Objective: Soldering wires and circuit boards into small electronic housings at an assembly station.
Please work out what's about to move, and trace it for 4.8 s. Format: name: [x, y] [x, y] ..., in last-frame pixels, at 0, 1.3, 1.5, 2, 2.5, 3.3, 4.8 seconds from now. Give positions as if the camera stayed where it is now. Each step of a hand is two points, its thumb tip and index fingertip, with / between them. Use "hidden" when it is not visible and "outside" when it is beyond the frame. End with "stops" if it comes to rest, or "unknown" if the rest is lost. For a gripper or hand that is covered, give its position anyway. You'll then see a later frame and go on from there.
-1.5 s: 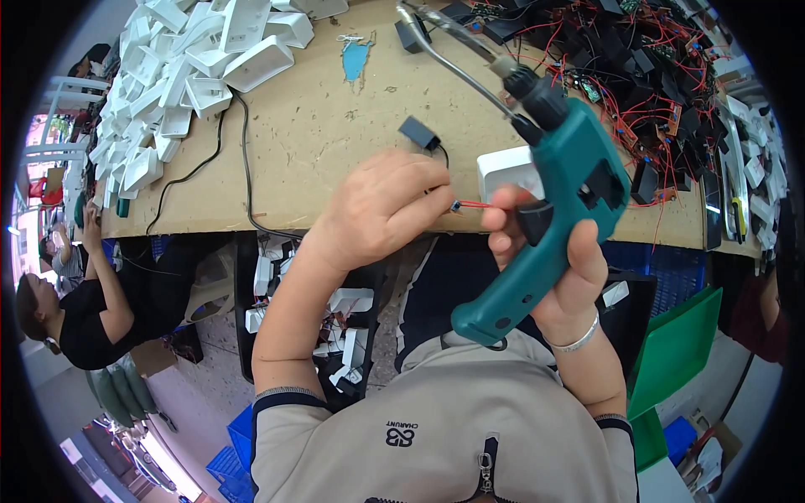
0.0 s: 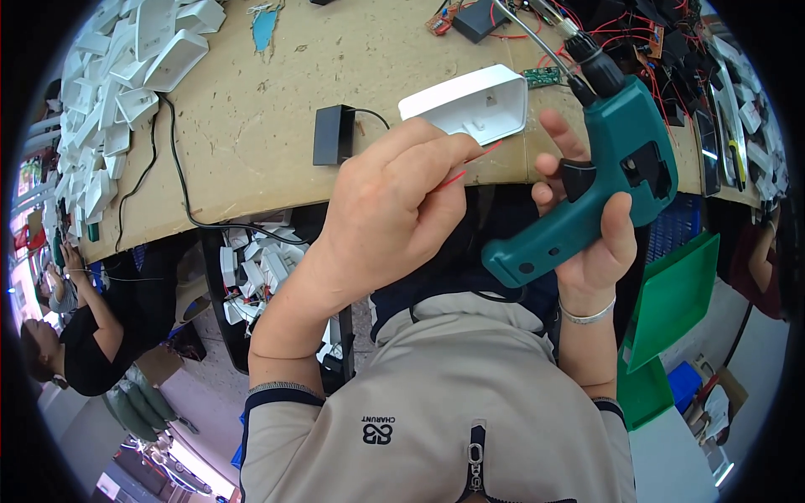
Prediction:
teal soldering gun: [616, 157] [589, 144] [603, 151] [676, 208] [634, 164] [688, 223] [621, 245]
circuit board with red wires and black box: [335, 135] [339, 164] [339, 150] [335, 148] [330, 148] [333, 152] [340, 149]
left hand: [449, 175]/[473, 155] [458, 143]/[461, 133] [459, 133]/[456, 123] [465, 153]/[458, 145] [467, 194]/[456, 184] [469, 164]/[465, 157] [459, 118]/[454, 115]
right hand: [634, 197]/[582, 113] [587, 159]/[558, 103] [600, 177]/[571, 113] [575, 235]/[625, 153] [509, 186]/[523, 106] [578, 241]/[630, 164] [582, 297]/[599, 237]

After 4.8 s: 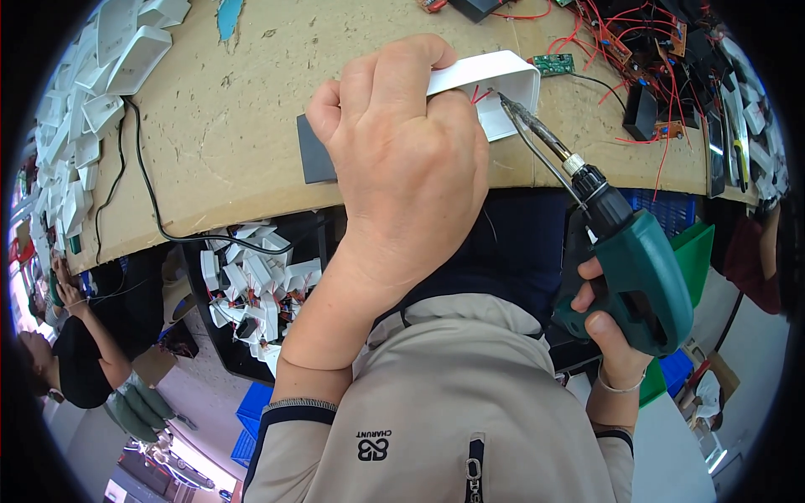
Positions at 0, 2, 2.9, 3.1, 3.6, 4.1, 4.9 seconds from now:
teal soldering gun: [631, 258] [639, 245] [640, 242] [640, 243] [645, 252] [661, 271] [670, 243]
left hand: [456, 110]/[450, 107] [461, 111]/[451, 109] [461, 109]/[450, 107] [460, 110]/[449, 108] [458, 111]/[451, 108] [458, 110]/[452, 106] [481, 139]/[480, 116]
right hand: [589, 315]/[607, 245] [590, 309]/[620, 242] [595, 305]/[619, 232] [595, 306]/[620, 233] [596, 317]/[619, 244] [610, 343]/[626, 262] [653, 315]/[617, 203]

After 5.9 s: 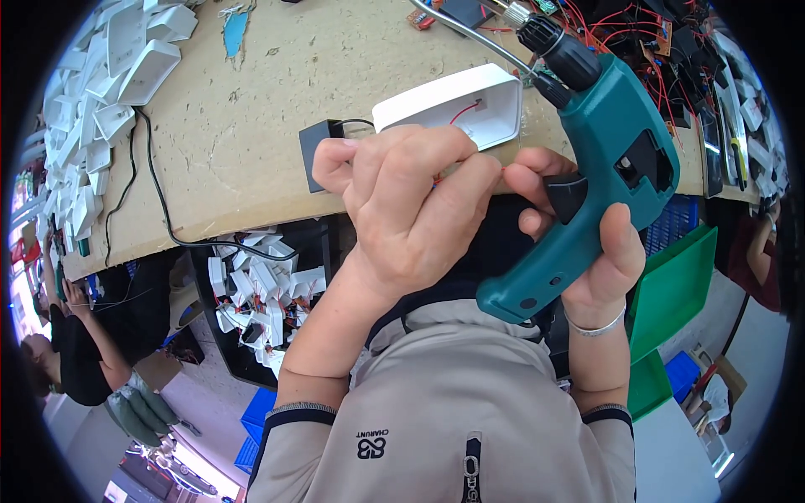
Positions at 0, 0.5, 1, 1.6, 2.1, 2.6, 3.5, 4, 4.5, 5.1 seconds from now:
teal soldering gun: [610, 151] [681, 240] [644, 261] [647, 237] [647, 232] [646, 229] [648, 229] [648, 230] [649, 233] [652, 250]
white plastic housing: [450, 109] [464, 111] [472, 106] [476, 105] hidden hidden hidden [479, 104] stops
circuit board with red wires and black box: [320, 153] [310, 134] [319, 164] [319, 163] hidden hidden hidden [322, 161] stops
left hand: [477, 174]/[490, 161] [461, 129]/[462, 124] [452, 113]/[456, 113] [450, 109]/[452, 107] unknown
right hand: [622, 203]/[547, 128] [660, 325]/[627, 231] [611, 333]/[611, 253] [612, 307]/[618, 226] [610, 300]/[620, 223] [610, 298]/[621, 225] [609, 302]/[632, 230] [604, 304]/[630, 222] [605, 306]/[632, 220] [607, 325]/[632, 240]

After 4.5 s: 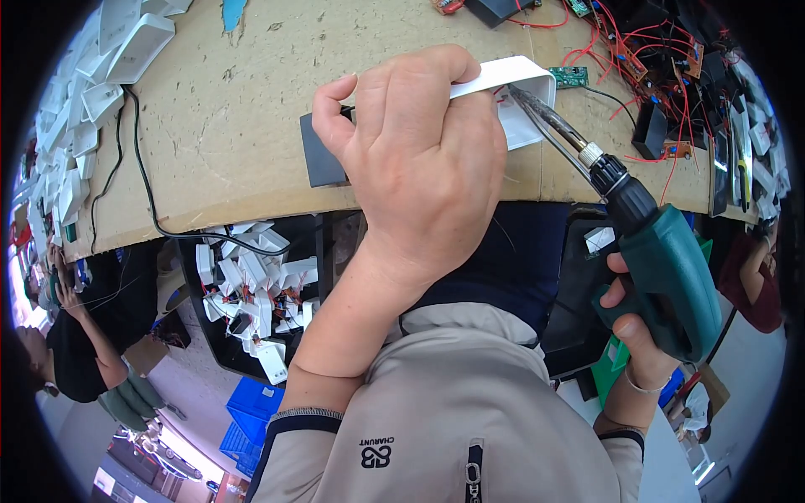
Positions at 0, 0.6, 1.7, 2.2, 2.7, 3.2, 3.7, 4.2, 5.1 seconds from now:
teal soldering gun: [662, 254] [663, 272] [693, 300] [689, 285] [699, 265] [701, 265] [700, 290] [703, 280] [712, 268]
white plastic housing: [500, 101] [498, 101] [154, 292] hidden hidden hidden hidden hidden hidden
circuit board with red wires and black box: [321, 153] [321, 155] [244, 305] hidden hidden hidden hidden hidden hidden
white plastic housing: hidden hidden hidden hidden hidden outside [526, 119] stops
black box with wired narrow board: hidden hidden hidden hidden hidden hidden hidden outside [223, 50]
black box with wired orange board: hidden hidden outside outside outside outside outside outside [500, 1]
right hand: [613, 325]/[645, 238] [613, 344]/[642, 257] [663, 357]/[672, 265] [664, 339]/[666, 251] [680, 311]/[679, 233] [681, 313]/[681, 234] [674, 338]/[682, 258] [681, 327]/[685, 249] [687, 326]/[680, 238]

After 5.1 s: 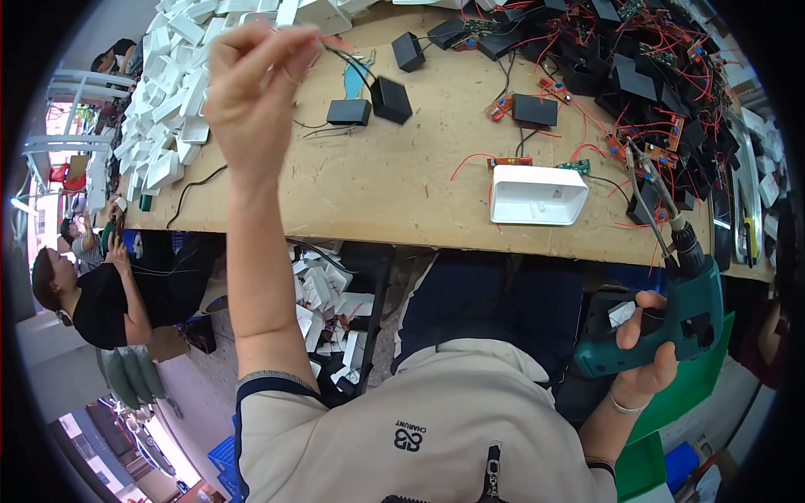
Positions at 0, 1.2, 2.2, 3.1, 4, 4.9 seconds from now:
teal soldering gun: [689, 302] [666, 239] [646, 262] [633, 248] [601, 251] [587, 242]
circuit board with red wires and black box: [375, 88] [303, 135] [410, 232] [399, 219] [419, 231] [397, 245]
left hand: [319, 52]/[313, 31] [184, 78]/[189, 47] [533, 246]/[542, 235] [489, 265]/[498, 241] [382, 186]/[408, 176] [360, 197]/[374, 174]
right hand: [668, 351]/[663, 283] [670, 293]/[639, 213] [638, 293]/[625, 223] [628, 296]/[584, 225] [592, 325]/[526, 229] [574, 308]/[519, 228]

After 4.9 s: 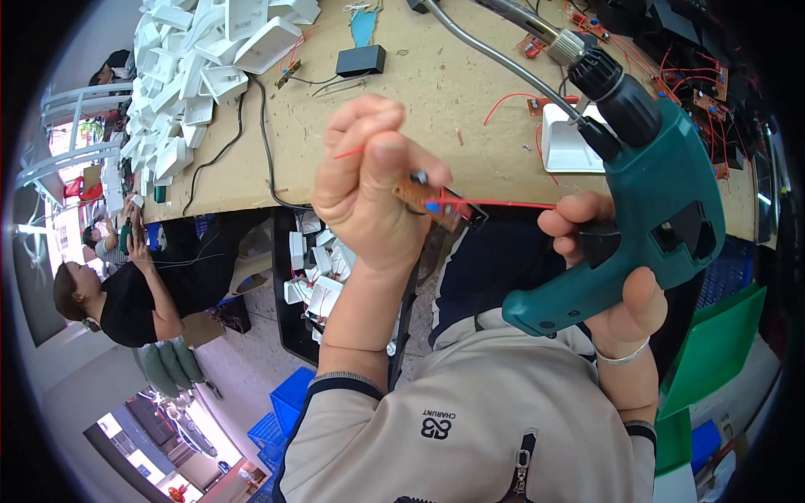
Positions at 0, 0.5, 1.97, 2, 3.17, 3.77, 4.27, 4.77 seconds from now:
teal soldering gun: [657, 195] [651, 195] [671, 198] [672, 196] [704, 198] [709, 325] [694, 294] [694, 287]
white plastic housing: [572, 140] [572, 140] [572, 140] [572, 140] [572, 140] [611, 139] stops
circuit board with red wires and black box: [430, 201] [509, 146] [436, 166] [439, 166] [459, 167] [455, 167] stops
left hand: [379, 146]/[394, 117] [532, 117]/[525, 91] [575, 144]/[583, 136] [580, 150]/[587, 141] [589, 183]/[603, 177] [594, 147]/[593, 141] stops
right hand: [648, 278]/[572, 178] [651, 270]/[589, 137] [691, 247]/[634, 155] [695, 244]/[633, 152] [709, 239]/[679, 160] [673, 378]/[681, 311] [665, 345]/[673, 289] [661, 336]/[672, 285]

